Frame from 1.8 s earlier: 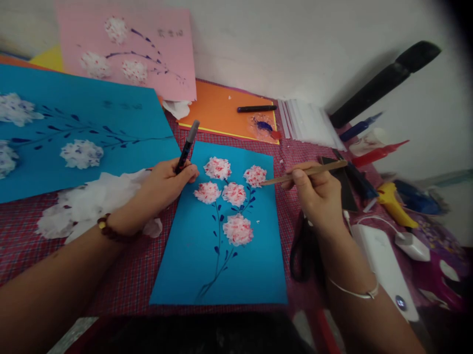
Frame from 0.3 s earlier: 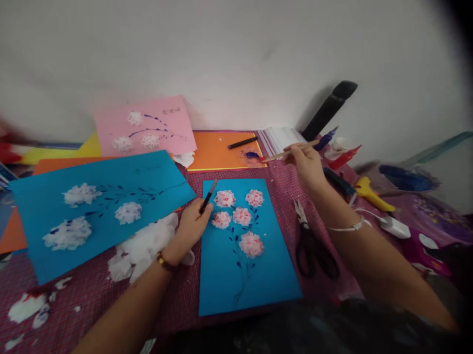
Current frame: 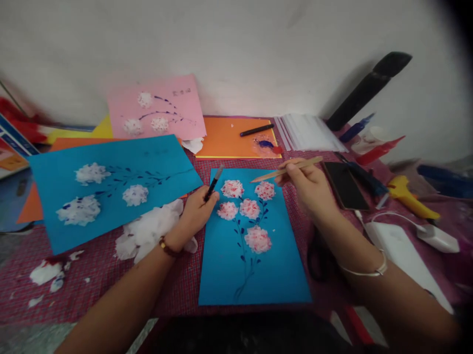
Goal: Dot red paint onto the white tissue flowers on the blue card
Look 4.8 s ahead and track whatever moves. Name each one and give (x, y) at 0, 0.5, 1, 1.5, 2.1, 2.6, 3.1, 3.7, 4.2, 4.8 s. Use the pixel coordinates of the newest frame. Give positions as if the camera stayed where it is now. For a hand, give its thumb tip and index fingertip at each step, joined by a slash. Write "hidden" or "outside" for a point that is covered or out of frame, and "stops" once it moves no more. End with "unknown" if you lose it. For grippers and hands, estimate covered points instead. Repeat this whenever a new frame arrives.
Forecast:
flat wooden stick: (287, 169) (266, 168) (259, 164) (264, 170) (263, 175) (265, 173) (299, 169) (267, 180) (262, 169) (290, 168)
right hand: (287, 164)/(281, 168) (262, 164)/(260, 170) (255, 161)/(253, 166) (259, 166)/(256, 172) (256, 173)/(254, 178) (261, 170)/(258, 175) (295, 164)/(289, 170) (261, 179)/(264, 181) (258, 166)/(262, 172) (289, 164)/(289, 170)

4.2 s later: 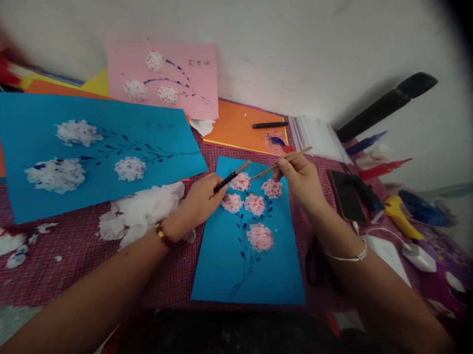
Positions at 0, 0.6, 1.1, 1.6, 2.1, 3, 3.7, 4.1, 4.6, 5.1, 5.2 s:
flat wooden stick: (281, 163) (311, 168) (324, 201) (320, 210) (323, 205) (328, 201) (327, 142) (318, 145) (338, 146) (324, 187) (324, 187)
black pen with gray cap: (232, 176) (230, 178) (220, 175) (158, 261) (203, 238) (215, 177) (204, 215) (201, 202) (206, 188) (211, 182) (210, 181)
blue card with five red-dotted tissue flowers: (251, 226) (251, 226) (251, 226) (251, 226) (251, 226) (271, 211) (262, 211) stops
left hand: (227, 185)/(218, 194) (226, 185)/(218, 194) (232, 195)/(227, 204) (202, 270)/(200, 273) (222, 248)/(216, 244) (235, 196)/(229, 202) (234, 202)/(218, 221) (225, 197)/(217, 218) (229, 190)/(221, 212) (229, 186)/(217, 212) (229, 185)/(217, 210)
right hand: (278, 159)/(279, 167) (311, 163)/(308, 169) (327, 198)/(322, 203) (330, 208)/(321, 207) (334, 202)/(324, 203) (339, 194)/(333, 201) (331, 139)/(321, 141) (319, 142)/(308, 148) (346, 144)/(337, 146) (334, 182)/(326, 185) (332, 183)/(323, 185)

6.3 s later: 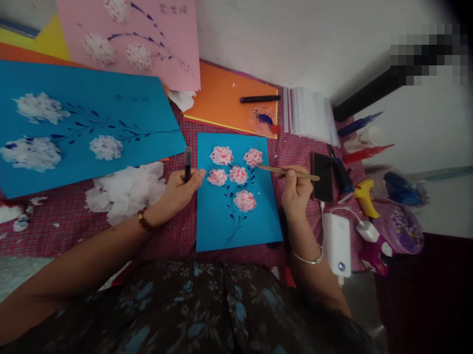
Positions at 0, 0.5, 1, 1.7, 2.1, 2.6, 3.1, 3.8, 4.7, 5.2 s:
flat wooden stick: (287, 172) (306, 172) (273, 176) (258, 180) (262, 180) (255, 174) (256, 180) (264, 175) stops
black pen with gray cap: (188, 164) (190, 164) (197, 165) (198, 165) (198, 165) (200, 167) (202, 167) stops
right hand: (292, 171)/(284, 170) (311, 170)/(300, 170) (272, 173)/(263, 174) (259, 177)/(250, 179) (263, 178)/(253, 179) (257, 179)/(251, 175) (249, 179)/(244, 181) (260, 174)/(256, 177) (256, 172)/(251, 174) (259, 170)/(255, 173)

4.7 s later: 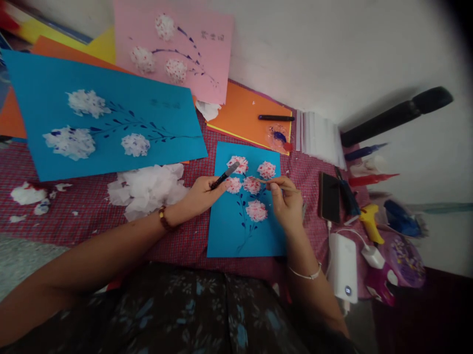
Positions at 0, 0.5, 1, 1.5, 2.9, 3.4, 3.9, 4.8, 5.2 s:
flat wooden stick: (279, 185) (281, 185) (285, 187) (285, 186) (289, 188) (286, 186) (287, 188) (291, 192) (292, 191)
right hand: (273, 185)/(268, 186) (276, 183)/(270, 185) (281, 184)/(275, 187) (281, 183)/(275, 186) (285, 185)/(279, 187) (281, 184)/(275, 186) (284, 186)/(278, 189) (286, 188)/(277, 195) (286, 187)/(277, 194)

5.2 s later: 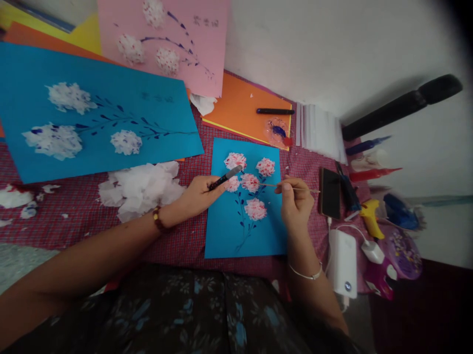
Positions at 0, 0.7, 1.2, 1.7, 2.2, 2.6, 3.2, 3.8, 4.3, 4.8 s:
right hand: (285, 184)/(276, 191) (285, 184)/(276, 192) (285, 185)/(277, 189) (284, 186)/(276, 190) (283, 185)/(276, 188) (282, 184)/(275, 187) (292, 182)/(281, 186) (292, 183)/(282, 185) (299, 182)/(287, 185) (291, 182)/(280, 185)

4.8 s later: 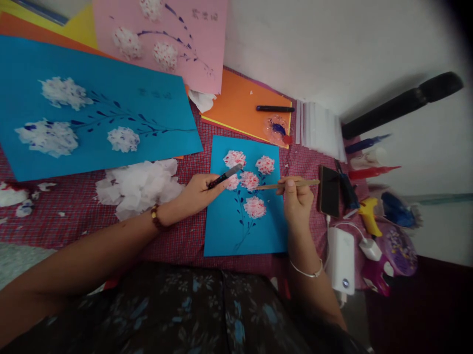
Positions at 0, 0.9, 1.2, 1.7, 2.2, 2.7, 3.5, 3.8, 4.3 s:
flat wooden stick: (288, 185) (290, 184) (292, 185) (297, 191) (301, 203) (317, 196) (288, 203) (284, 204) (345, 166)
black pen with gray cap: (224, 177) (225, 176) (222, 178) (203, 169) (205, 165) (212, 178) (231, 174) (235, 178) (225, 177)
left hand: (228, 183)/(209, 191) (228, 184)/(208, 191) (229, 184)/(208, 191) (220, 174)/(203, 186) (226, 182)/(211, 196) (226, 186)/(212, 202) (234, 192)/(219, 198) (235, 194)/(224, 199) (232, 191)/(221, 199)
right hand: (291, 181)/(280, 184) (290, 180)/(280, 183) (296, 179)/(284, 183) (305, 181)/(289, 186) (303, 199)/(283, 199) (321, 194)/(305, 193) (285, 201)/(272, 204) (284, 201)/(272, 206) (349, 164)/(335, 161)

